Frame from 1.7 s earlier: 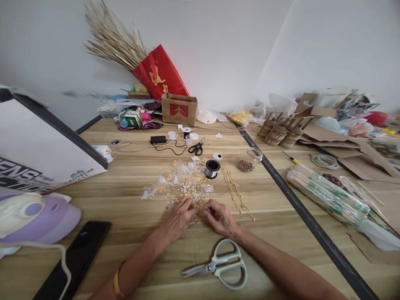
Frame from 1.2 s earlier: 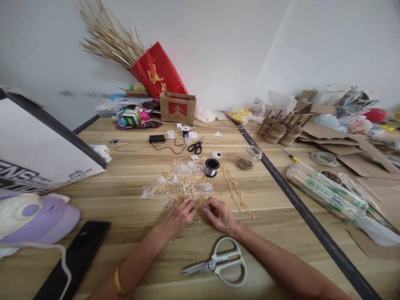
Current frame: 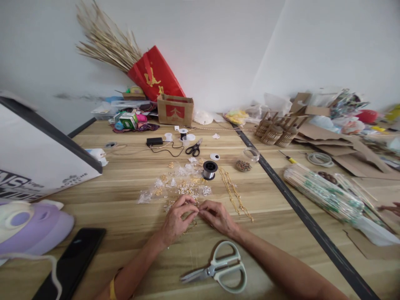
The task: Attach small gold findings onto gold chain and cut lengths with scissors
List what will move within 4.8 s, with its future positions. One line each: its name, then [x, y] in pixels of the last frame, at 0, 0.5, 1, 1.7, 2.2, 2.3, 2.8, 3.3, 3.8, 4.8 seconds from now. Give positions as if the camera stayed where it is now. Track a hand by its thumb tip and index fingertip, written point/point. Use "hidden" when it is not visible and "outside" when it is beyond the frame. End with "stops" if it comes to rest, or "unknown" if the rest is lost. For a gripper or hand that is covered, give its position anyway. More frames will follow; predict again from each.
gold beaded chain on clear thread: [193, 223] [182, 230] [180, 232] [179, 232] [178, 233] [179, 233] [178, 235] [183, 230] [188, 226] [196, 226]
left hand: [196, 212]/[199, 215] [184, 198]/[184, 199] [178, 194]/[177, 196] [170, 191]/[169, 192] [176, 195]/[176, 197] [179, 197]/[179, 200] [192, 211]/[193, 212] [194, 214]/[195, 215] [194, 211]/[194, 217] [200, 226]/[205, 230]
right hand: [200, 212]/[198, 215] [208, 204]/[206, 208] [215, 199]/[213, 202] [226, 188]/[225, 191] [236, 179]/[230, 178] [242, 175]/[236, 175] [204, 210]/[202, 199] [198, 215]/[200, 220] [198, 216]/[199, 223] [207, 214]/[206, 216]

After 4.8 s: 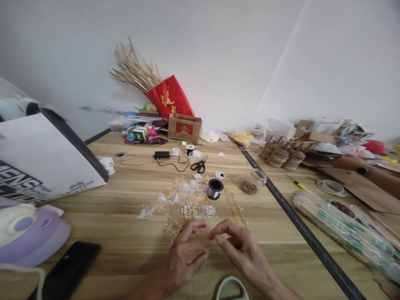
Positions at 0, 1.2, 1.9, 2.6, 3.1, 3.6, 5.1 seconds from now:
gold beaded chain on clear thread: [201, 253] [198, 250] [200, 253] [199, 250] [199, 250] [211, 246] [210, 235]
left hand: [205, 253]/[210, 259] [199, 237]/[199, 242] [202, 244]/[203, 249] [204, 239]/[199, 252] [202, 234]/[201, 243] [209, 258]/[218, 238] [213, 263]/[212, 233]
right hand: [215, 239]/[212, 241] [212, 245]/[214, 248] [240, 260]/[245, 270] [207, 243]/[204, 248] [212, 237]/[212, 243] [307, 191]/[301, 192] [215, 221]/[215, 227]

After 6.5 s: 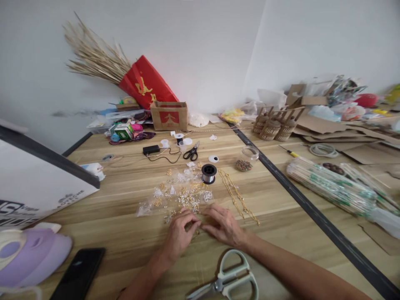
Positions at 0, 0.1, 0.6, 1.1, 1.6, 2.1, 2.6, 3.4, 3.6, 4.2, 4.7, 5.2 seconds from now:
gold beaded chain on clear thread: [198, 231] [198, 231] [197, 232] [185, 244] stops
left hand: [200, 221]/[199, 228] [201, 223]/[201, 229] [199, 221]/[200, 227] [195, 214]/[197, 218] [194, 214]/[196, 218] [190, 212]/[192, 215] [190, 217]/[191, 218] [184, 210]/[187, 210] [183, 208]/[184, 208] [184, 209]/[187, 208] [184, 210]/[186, 209] [190, 218]/[200, 212]
right hand: [203, 228]/[200, 215] [204, 228]/[201, 221] [204, 224]/[202, 227] [200, 215]/[200, 218] [199, 215]/[197, 218] [201, 214]/[199, 217] [203, 209]/[203, 212] stops

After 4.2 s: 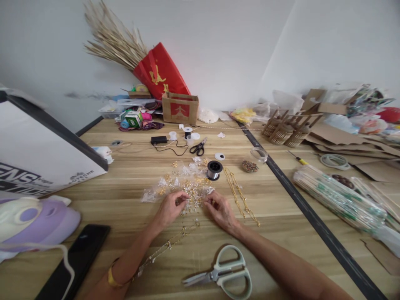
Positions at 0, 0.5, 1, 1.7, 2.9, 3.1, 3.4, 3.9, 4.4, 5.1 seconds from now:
left hand: [187, 201]/[190, 200] [187, 202]/[189, 201] [193, 209]/[202, 205] [195, 211]/[206, 206] [197, 205]/[198, 209] [196, 205]/[199, 208] [192, 213]/[206, 207] [195, 211]/[200, 211] [197, 206]/[198, 207] [196, 209]/[206, 209]

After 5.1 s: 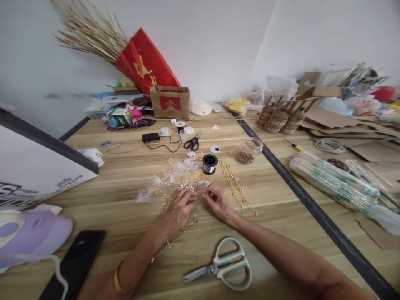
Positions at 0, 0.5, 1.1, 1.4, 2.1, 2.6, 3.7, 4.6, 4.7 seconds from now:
right hand: [204, 195]/[203, 197] [204, 195]/[203, 198] [204, 196]/[203, 198] [203, 196]/[202, 198] [203, 196]/[202, 198] [201, 200]/[200, 202] [200, 204]/[197, 207] [203, 197]/[202, 200] [203, 197]/[202, 200]

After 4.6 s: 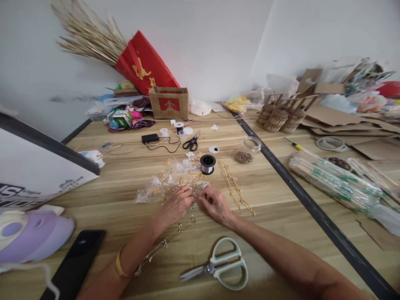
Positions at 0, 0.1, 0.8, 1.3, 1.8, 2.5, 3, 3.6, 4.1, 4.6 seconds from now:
left hand: [195, 201]/[193, 207] [194, 201]/[193, 207] [190, 205]/[189, 204] [191, 209]/[189, 207] [190, 209]/[189, 208] [191, 210]/[190, 208] [192, 211]/[190, 210] stops
right hand: [200, 197]/[199, 200] [200, 197]/[199, 200] [198, 208]/[197, 210] [197, 212]/[197, 214] [197, 213]/[197, 216] stops

